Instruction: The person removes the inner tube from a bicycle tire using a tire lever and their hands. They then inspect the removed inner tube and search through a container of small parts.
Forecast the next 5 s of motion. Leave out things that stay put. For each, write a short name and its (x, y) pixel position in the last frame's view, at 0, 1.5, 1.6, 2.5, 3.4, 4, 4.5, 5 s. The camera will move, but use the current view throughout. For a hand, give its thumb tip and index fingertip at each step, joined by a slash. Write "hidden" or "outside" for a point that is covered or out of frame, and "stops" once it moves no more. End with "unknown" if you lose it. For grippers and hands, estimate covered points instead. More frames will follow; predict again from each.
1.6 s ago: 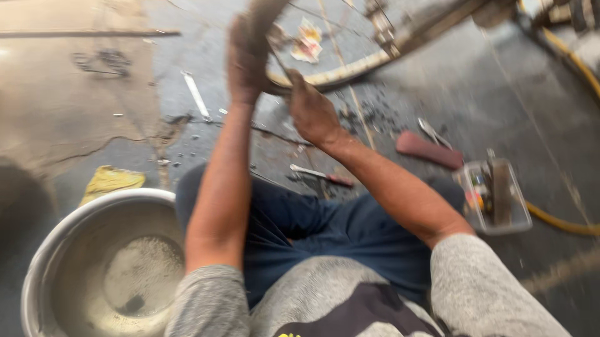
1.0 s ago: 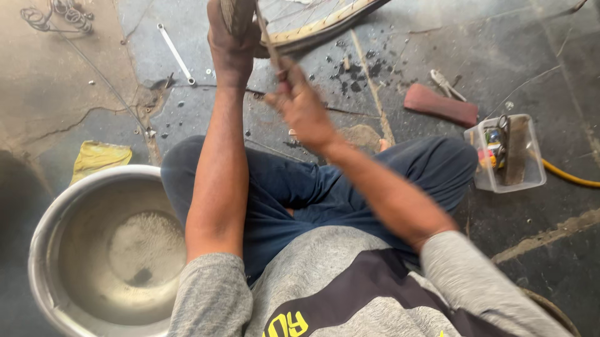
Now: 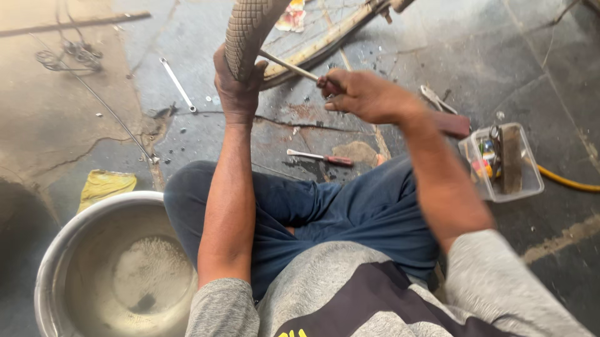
bicycle front wheel with treaded tire: (314, 23) outside outside outside outside outside outside outside
red-handled screwdriver: (305, 74) (281, 143) stops
left hand: (267, 65)/(234, 47) (264, 58)/(221, 38) (261, 57)/(220, 37) unknown
right hand: (331, 107)/(331, 97) (363, 10)/(356, 16) (363, 2)/(356, 13) outside/(363, 18) (284, 64)/(280, 61) (276, 4)/outside (294, 7)/(278, 4) (297, 52)/(258, 49)

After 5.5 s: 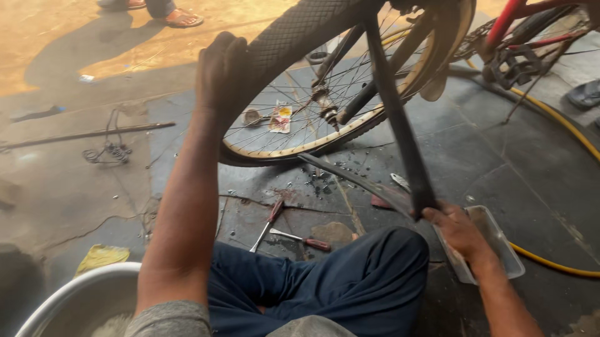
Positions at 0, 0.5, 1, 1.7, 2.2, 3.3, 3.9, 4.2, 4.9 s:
bicycle front wheel with treaded tire: (328, 84) (323, 87) (321, 90) (325, 85) (324, 89) (322, 86) (322, 82) (319, 74) (320, 67)
black rubber inner tube: (412, 173) (286, 127) (286, 127) (286, 127) (286, 127) (307, 127) (290, 162) (322, 165) (340, 197)
left hand: (253, 49)/(243, 56) (230, 128)/(204, 105) (233, 155)/(223, 151) (230, 152)/(215, 140) (236, 153)/(214, 151) (233, 153)/(224, 139) (258, 74)/(226, 75) (233, 76)/(218, 57) (234, 52)/(208, 52)
right hand: (396, 210)/(388, 202) (343, 114)/(345, 118) (365, 114)/(364, 111) (358, 86)/(376, 66) (358, 92)/(369, 78) (334, 89)/(356, 69) (277, 155)/(290, 134) (279, 187)/(293, 166) (263, 215)/(271, 203)

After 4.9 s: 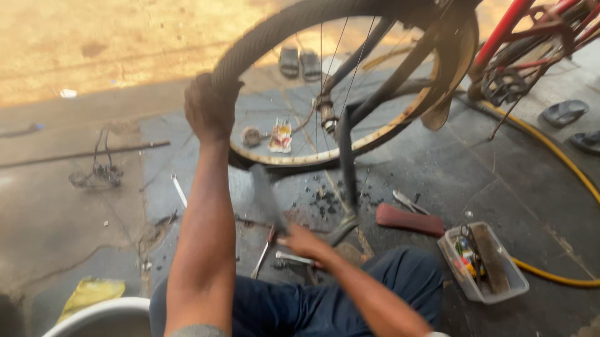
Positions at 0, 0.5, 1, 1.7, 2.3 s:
bicycle front wheel with treaded tire: (328, 89) (326, 103) (324, 117) (318, 99) (366, 107)
black rubber inner tube: (342, 215) (347, 256) (336, 218) (332, 186) (332, 187)
right hand: (268, 238)/(275, 224) (321, 281)/(319, 253) (367, 134)/(351, 144) (348, 139)/(327, 150) (363, 152)/(333, 154)

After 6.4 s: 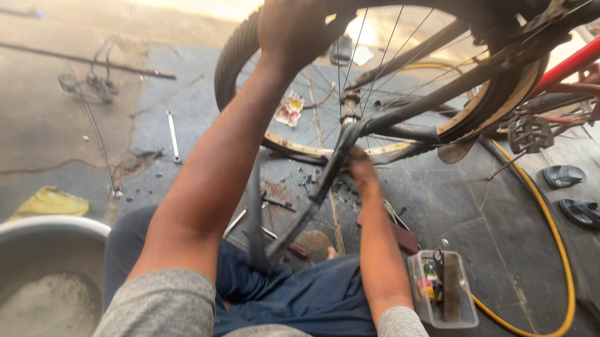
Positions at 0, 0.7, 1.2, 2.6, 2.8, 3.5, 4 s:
bicycle front wheel with treaded tire: (354, 89) (357, 82) (366, 91) (342, 114) (342, 116) (302, 151) (275, 150)
black rubber inner tube: (314, 201) (327, 193) (344, 224) (257, 231) (331, 224) stops
left hand: (350, 16)/(336, 4) (238, 89)/(224, 80) (259, 109)/(229, 102) (249, 143)/(241, 121) (252, 140)/(236, 110) (249, 165)/(249, 141) (242, 143)/(230, 125)
right hand: (343, 142)/(338, 141) (341, 131)/(334, 129) (352, 130)/(343, 129) (220, 208)/(221, 185) (232, 164)/(247, 143) (214, 164)/(230, 154) (263, 205)/(260, 200)

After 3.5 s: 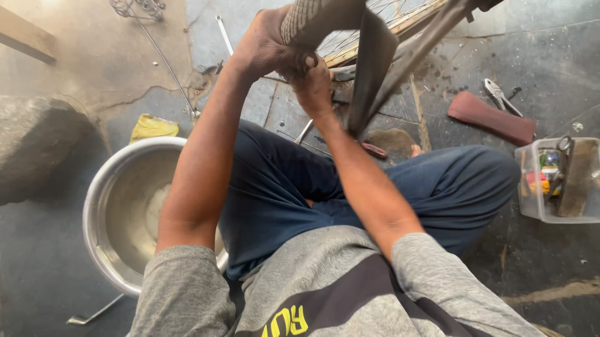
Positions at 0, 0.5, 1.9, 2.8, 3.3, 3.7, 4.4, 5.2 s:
bicycle front wheel with treaded tire: (375, 23) (339, 30) outside outside outside outside outside outside
red-handled screwdriver with wide flat tip: (366, 147) (366, 147) (337, 127) outside outside outside outside hidden
left hand: (311, 55)/(306, 24) (299, 30)/(281, 7) outside outside outside outside outside outside
right hand: (272, 63)/(287, 47) (333, 104)/(328, 99) (317, 123)/(320, 118) outside outside outside outside (415, 13)/(410, 20)

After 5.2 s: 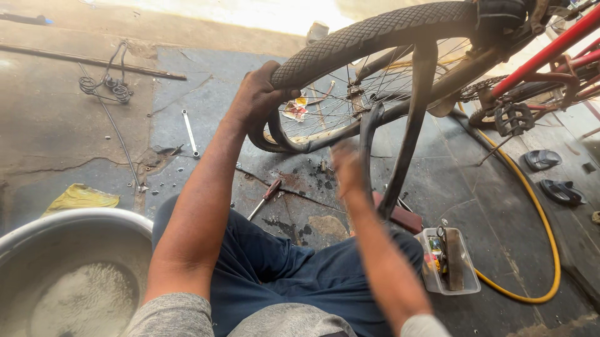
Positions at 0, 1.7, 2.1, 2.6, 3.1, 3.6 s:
bicycle front wheel with treaded tire: (361, 80) (314, 95) (360, 68) (365, 74) (358, 87) (357, 90)
red-handled screwdriver with wide flat tip: hidden hidden (338, 79) (303, 98) (330, 105) (357, 166)
left hand: (300, 95)/(287, 80) (298, 88)/(285, 73) (293, 76)/(275, 50) (282, 77)/(269, 62) (284, 100)/(269, 79) (280, 102)/(265, 77)
right hand: (341, 142)/(337, 145) (332, 78)/(329, 70) (353, 101)/(345, 83) (294, 114)/(311, 93) (326, 134)/(323, 111) (369, 184)/(364, 169)

